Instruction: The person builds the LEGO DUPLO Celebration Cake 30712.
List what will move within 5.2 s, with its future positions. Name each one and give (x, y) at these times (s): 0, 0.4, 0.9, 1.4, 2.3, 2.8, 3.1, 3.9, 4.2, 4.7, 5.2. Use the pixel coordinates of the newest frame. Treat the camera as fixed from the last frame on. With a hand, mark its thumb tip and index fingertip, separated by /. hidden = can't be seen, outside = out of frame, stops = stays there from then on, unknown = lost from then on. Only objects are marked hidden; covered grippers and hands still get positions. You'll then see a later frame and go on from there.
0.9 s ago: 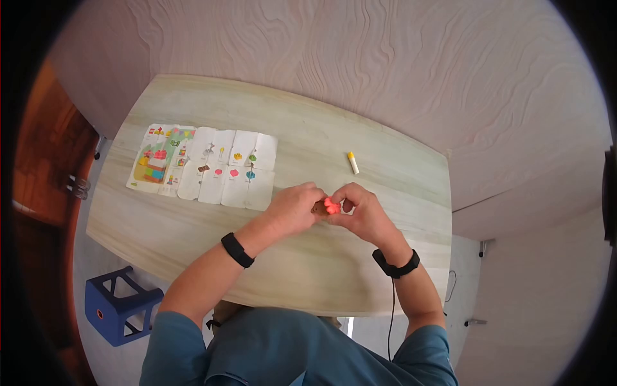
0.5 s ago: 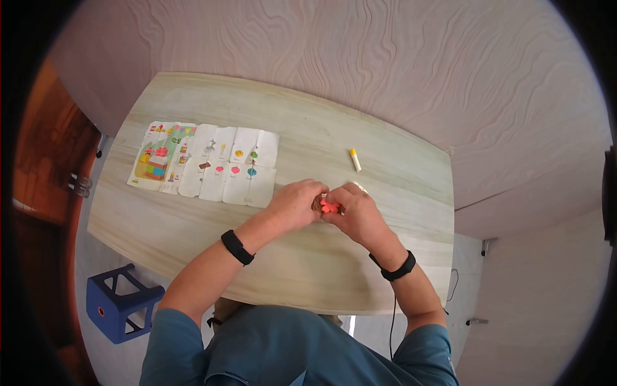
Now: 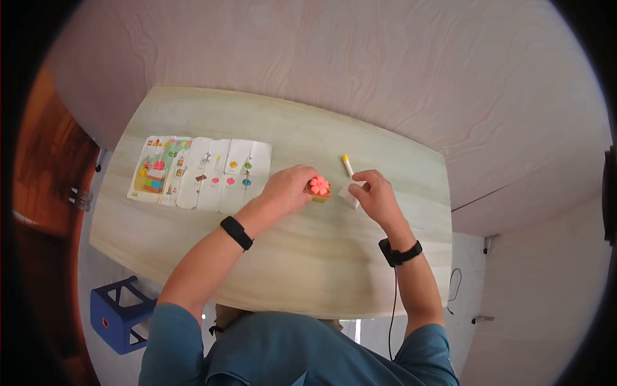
multicolored brick cake with pink flower: (319, 190) (325, 169) stops
white toy candle with yellow flame: (347, 165) (347, 162) (377, 191) (370, 198) (371, 201) (361, 201) stops
left hand: (308, 191)/(316, 175) (315, 166)/(324, 145) (347, 206)/(353, 192) (344, 213)/(346, 199) stops
right hand: (349, 188)/(354, 176) (346, 168)/(350, 158) (372, 193)/(370, 189) (364, 203)/(365, 199) (361, 205)/(367, 204) (349, 202)/(360, 202) (347, 204)/(358, 202) (359, 203)/(359, 193) stops

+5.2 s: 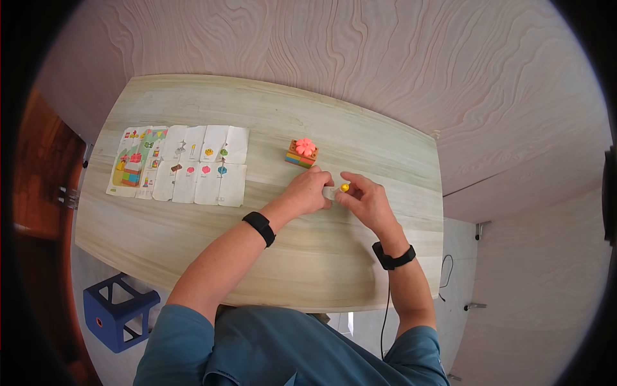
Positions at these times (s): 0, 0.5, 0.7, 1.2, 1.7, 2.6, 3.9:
white toy candle with yellow flame: (343, 189) (344, 188) (344, 190) (345, 169) (330, 155) stops
white base brick: (331, 193) (331, 193) (331, 193) (334, 174) (322, 161) (323, 167) (323, 167)
left hand: (328, 202)/(329, 184) (328, 202)/(329, 183) (328, 201)/(329, 182) (294, 200)/(291, 173) (291, 163)/(287, 148) (282, 195)/(271, 158) (315, 295)/(322, 271)
right hand: (341, 191)/(343, 183) (339, 188)/(343, 182) (338, 194)/(343, 179) (340, 183)/(347, 177) (326, 171)/(328, 156) (321, 335)/(319, 335) (333, 329)/(329, 339)

